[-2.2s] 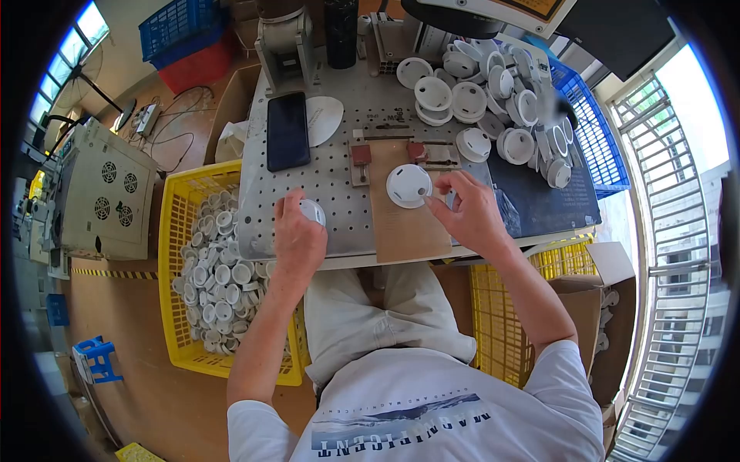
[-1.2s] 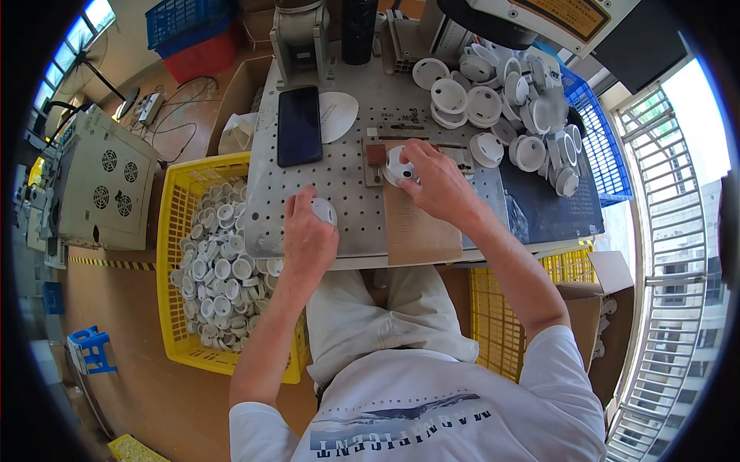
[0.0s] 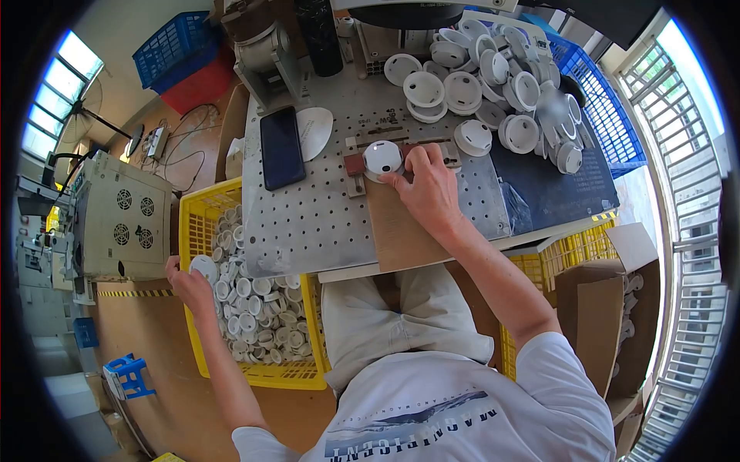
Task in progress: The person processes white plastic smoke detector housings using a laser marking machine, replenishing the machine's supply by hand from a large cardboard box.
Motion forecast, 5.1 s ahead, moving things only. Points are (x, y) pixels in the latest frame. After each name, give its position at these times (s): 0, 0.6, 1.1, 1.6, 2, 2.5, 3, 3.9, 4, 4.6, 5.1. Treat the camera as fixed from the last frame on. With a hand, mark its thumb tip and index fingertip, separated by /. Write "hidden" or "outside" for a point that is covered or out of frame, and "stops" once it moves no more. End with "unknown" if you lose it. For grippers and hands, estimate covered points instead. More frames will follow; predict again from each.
white round smoke detector housing: (383, 159) (390, 156) (303, 236) (294, 237) (295, 236) (293, 237) (294, 235) (204, 269) hidden hidden hidden
white round smoke detector housing: (473, 137) (473, 137) (475, 142) (396, 197) (388, 191) (380, 173) (378, 161) (385, 160) (385, 160) (371, 218) (321, 227)
white round smoke detector housing: (423, 89) (423, 89) (423, 89) (423, 89) (423, 89) (423, 89) (423, 89) (423, 89) (423, 89) (425, 89) (381, 219)
left hand: (191, 272)/(182, 258) (387, 170)/(385, 169) (316, 249)/(314, 244) (305, 246)/(299, 242) (305, 246)/(300, 243) (300, 248)/(295, 236) (303, 247)/(298, 243) (188, 254)/(183, 247) (214, 228)/(212, 226) (376, 232)/(375, 224) (326, 241)/(326, 233)
right hand: (387, 179)/(412, 163) (441, 165)/(460, 152) (466, 154)/(486, 140) (405, 226)/(407, 197) (398, 210)/(402, 180) (379, 190)/(389, 164) (383, 181)/(401, 157) (392, 178)/(416, 156) (396, 171)/(419, 151) (429, 104)/(436, 105) (375, 182)/(392, 173)

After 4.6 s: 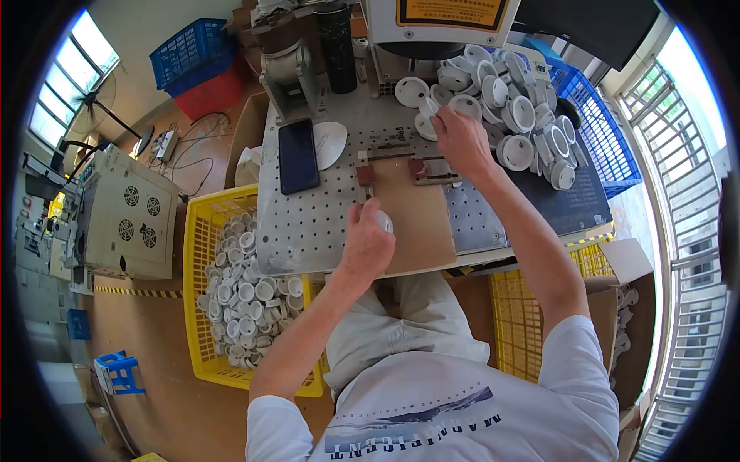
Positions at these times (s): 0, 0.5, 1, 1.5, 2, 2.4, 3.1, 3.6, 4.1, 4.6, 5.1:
white round smoke detector housing: (379, 223) (333, 229) (332, 229) (332, 229) (332, 229) (333, 229) (283, 250) hidden hidden hidden hidden
white round smoke detector housing: (431, 110) (389, 223) (385, 216) (387, 186) (388, 172) (389, 171) (391, 172) (391, 172) (406, 196) (304, 227) (304, 227)
white round smoke detector housing: (429, 126) (429, 126) (429, 126) (429, 126) (429, 126) (429, 126) (429, 126) (437, 123) (474, 204) (397, 200) (388, 181)
left hand: (383, 237)/(382, 230) (337, 243)/(337, 235) (336, 241)/(335, 233) (337, 242)/(335, 232) (336, 242)/(336, 233) (336, 241)/(335, 234) (279, 258)/(276, 236) (235, 234)/(231, 220) (405, 211)/(400, 208) (308, 237)/(306, 234) (308, 239)/(305, 235)
right hand: (435, 124)/(441, 125) (386, 189)/(401, 183) (393, 235)/(402, 207) (390, 203)/(397, 182) (388, 190)/(394, 169) (393, 189)/(417, 165) (400, 182)/(425, 163) (441, 138)/(445, 136) (477, 209)/(490, 185) (399, 217)/(402, 189) (388, 195)/(390, 172)

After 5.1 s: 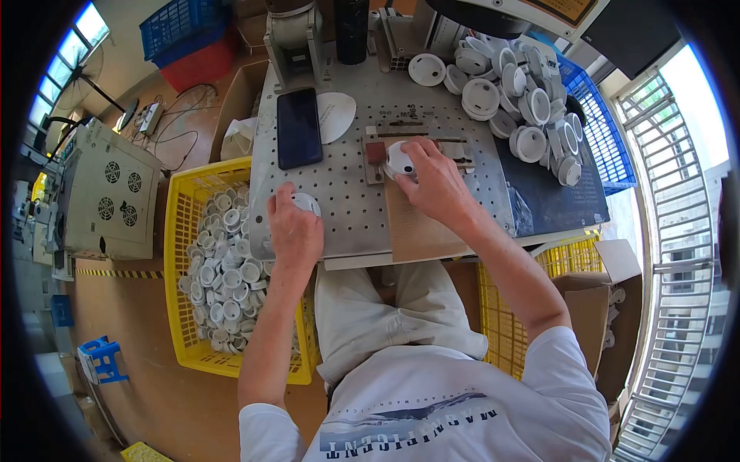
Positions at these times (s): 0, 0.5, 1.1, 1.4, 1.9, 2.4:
white round smoke detector housing: (304, 207) (303, 207) (279, 225) (215, 254) hidden hidden
white round smoke detector housing: (401, 161) (404, 151) (404, 152) (404, 152) (404, 152) (349, 200)
white round smoke detector housing: (530, 143) (530, 143) (530, 143) (530, 143) (530, 143) (470, 174)
left hand: (308, 220)/(306, 216) (308, 217)/(305, 215) (278, 233)/(275, 222) (190, 248)/(186, 241) (383, 168)/(381, 164) (355, 213)/(353, 208)
right hand: (403, 176)/(407, 151) (412, 172)/(432, 147) (411, 171)/(440, 152) (414, 171)/(440, 151) (522, 159)/(536, 151) (499, 173)/(498, 177)

